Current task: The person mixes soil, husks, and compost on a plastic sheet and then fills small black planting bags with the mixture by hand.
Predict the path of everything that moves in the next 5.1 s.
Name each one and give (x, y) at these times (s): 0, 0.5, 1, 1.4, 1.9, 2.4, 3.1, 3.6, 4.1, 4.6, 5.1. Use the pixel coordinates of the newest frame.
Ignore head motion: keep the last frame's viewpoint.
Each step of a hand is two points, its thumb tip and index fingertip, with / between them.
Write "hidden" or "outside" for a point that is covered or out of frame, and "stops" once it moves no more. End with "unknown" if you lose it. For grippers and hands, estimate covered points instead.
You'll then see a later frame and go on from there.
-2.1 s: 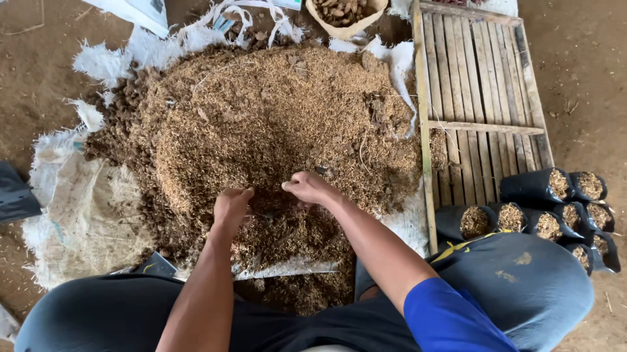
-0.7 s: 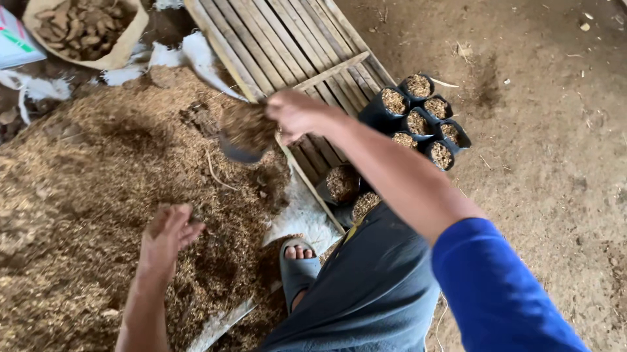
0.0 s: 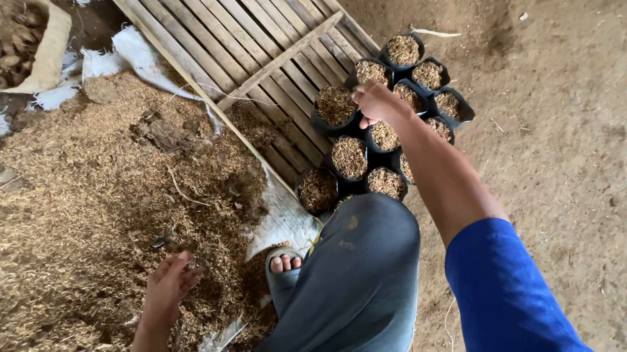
black plastic planting bag: (335, 110) (337, 107) (332, 123) stops
left hand: (183, 257)/(191, 257) (180, 265)/(185, 265) (78, 302)/(88, 312) outside outside outside outside outside outside outside outside
right hand: (358, 118)/(350, 96) (357, 98)/(371, 103) (349, 82)/(366, 77) (200, 165)/(184, 143) (230, 311)/(238, 311) (178, 261)/(178, 252) (180, 269)/(189, 267) (176, 276)/(185, 271) (127, 282)/(141, 285) outside outside

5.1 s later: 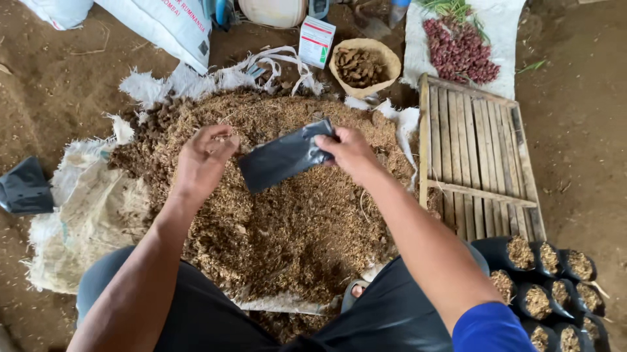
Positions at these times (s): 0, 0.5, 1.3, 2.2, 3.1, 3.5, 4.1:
black plastic planting bag: (286, 155) (298, 145) (245, 186) (255, 185) (254, 200) (260, 195) (266, 182)
left hand: (237, 144)/(231, 130) (240, 134)/(258, 145) (237, 175)/(234, 174) (223, 190)/(234, 177) (234, 215)/(235, 209) (239, 199)/(249, 192) (246, 192)/(255, 186)
right hand: (318, 144)/(320, 140) (332, 117)/(326, 125) (237, 180)/(248, 149) (278, 180)/(268, 174) (268, 192)/(263, 181) (275, 186)/(267, 181) (283, 182)/(272, 165)

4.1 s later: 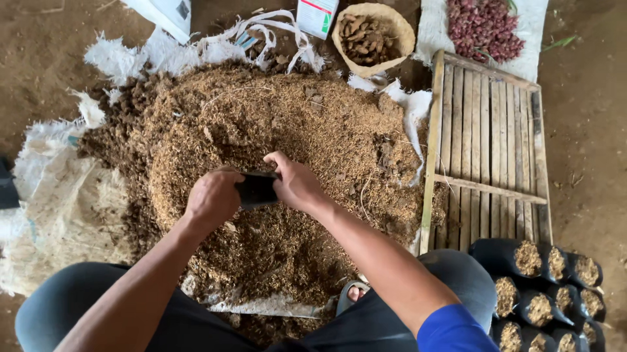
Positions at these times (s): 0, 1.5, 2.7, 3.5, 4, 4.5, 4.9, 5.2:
black plastic planting bag: (257, 190) (242, 201) (252, 212) (240, 213) (240, 216) (243, 221) stops
left hand: (235, 193)/(245, 185) (220, 208)/(230, 195) (229, 221)/(238, 214) (221, 228)/(234, 216) (225, 228)/(229, 219) (232, 229)/(237, 219) (225, 225)/(227, 224) (226, 227)/(228, 224)
right hand: (276, 185)/(265, 165) (277, 232)/(278, 213) (235, 183)/(252, 167) (258, 249)/(269, 219) (279, 241)/(284, 236) (240, 186)/(247, 173) (240, 192)/(236, 201) (233, 192)/(228, 182)

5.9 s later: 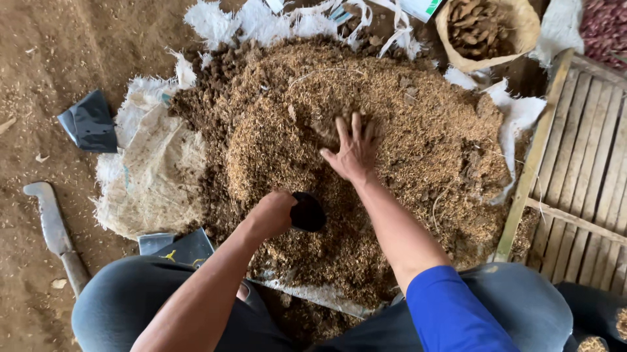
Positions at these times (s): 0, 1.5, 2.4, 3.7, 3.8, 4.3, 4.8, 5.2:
right hand: (322, 151)/(339, 117) (305, 191)/(296, 187) (312, 278)/(304, 243) (308, 195)/(295, 200) (302, 208)/(293, 203) (374, 208)/(405, 197) (341, 264)/(337, 241) (359, 267)/(365, 244)

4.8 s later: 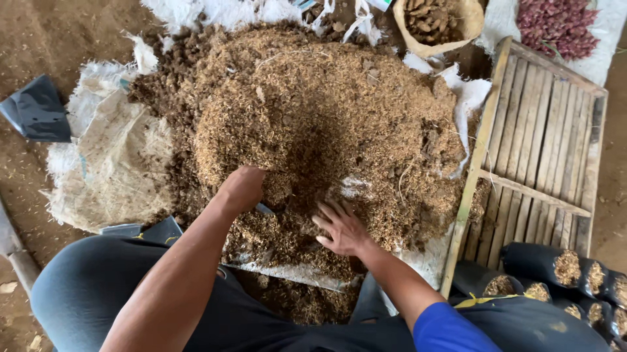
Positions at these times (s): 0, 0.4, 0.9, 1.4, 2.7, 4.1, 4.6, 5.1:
black plastic planting bag: (274, 194) (275, 191) (274, 192) (270, 192) (274, 204) (330, 188) (331, 197) (330, 195)
left hand: (254, 193)/(257, 191) (258, 189)/(261, 186) (255, 194)/(247, 190) (255, 196)/(249, 197) (259, 200)/(258, 204) (310, 189)/(307, 192) (320, 196)/(307, 197) (317, 201)/(310, 202)
right hand: (317, 239)/(312, 217) (334, 241)/(339, 219) (320, 163)/(321, 159) (281, 165)/(265, 168) (287, 195)/(291, 188) (351, 185)/(353, 195) (344, 189)/(353, 186) (344, 194)/(350, 194)

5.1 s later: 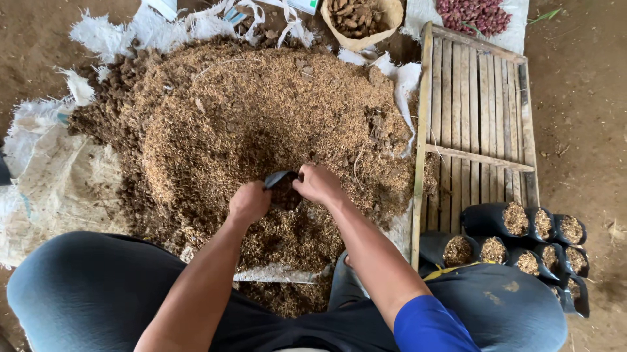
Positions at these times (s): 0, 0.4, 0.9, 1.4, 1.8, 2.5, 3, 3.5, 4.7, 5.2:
black plastic planting bag: (283, 191) (283, 179) (281, 187) (282, 177) (280, 175) (281, 177) (279, 176) (279, 182) (198, 160) (252, 191)
left hand: (272, 198)/(266, 202) (261, 175)/(259, 183) (276, 190)/(262, 188) (262, 174)/(258, 180) (265, 177)/(259, 185) (264, 178)/(260, 186) (265, 182)/(259, 188) (268, 193)/(263, 197) (174, 166)/(183, 166) (235, 195)/(233, 202)
right hand: (295, 187)/(303, 187) (299, 167)/(310, 179) (292, 186)/(300, 184) (299, 165)/(307, 180) (296, 167)/(307, 180) (301, 168)/(305, 181) (298, 171)/(303, 180) (297, 181)/(305, 192) (243, 217)/(241, 203) (281, 169)/(285, 170)

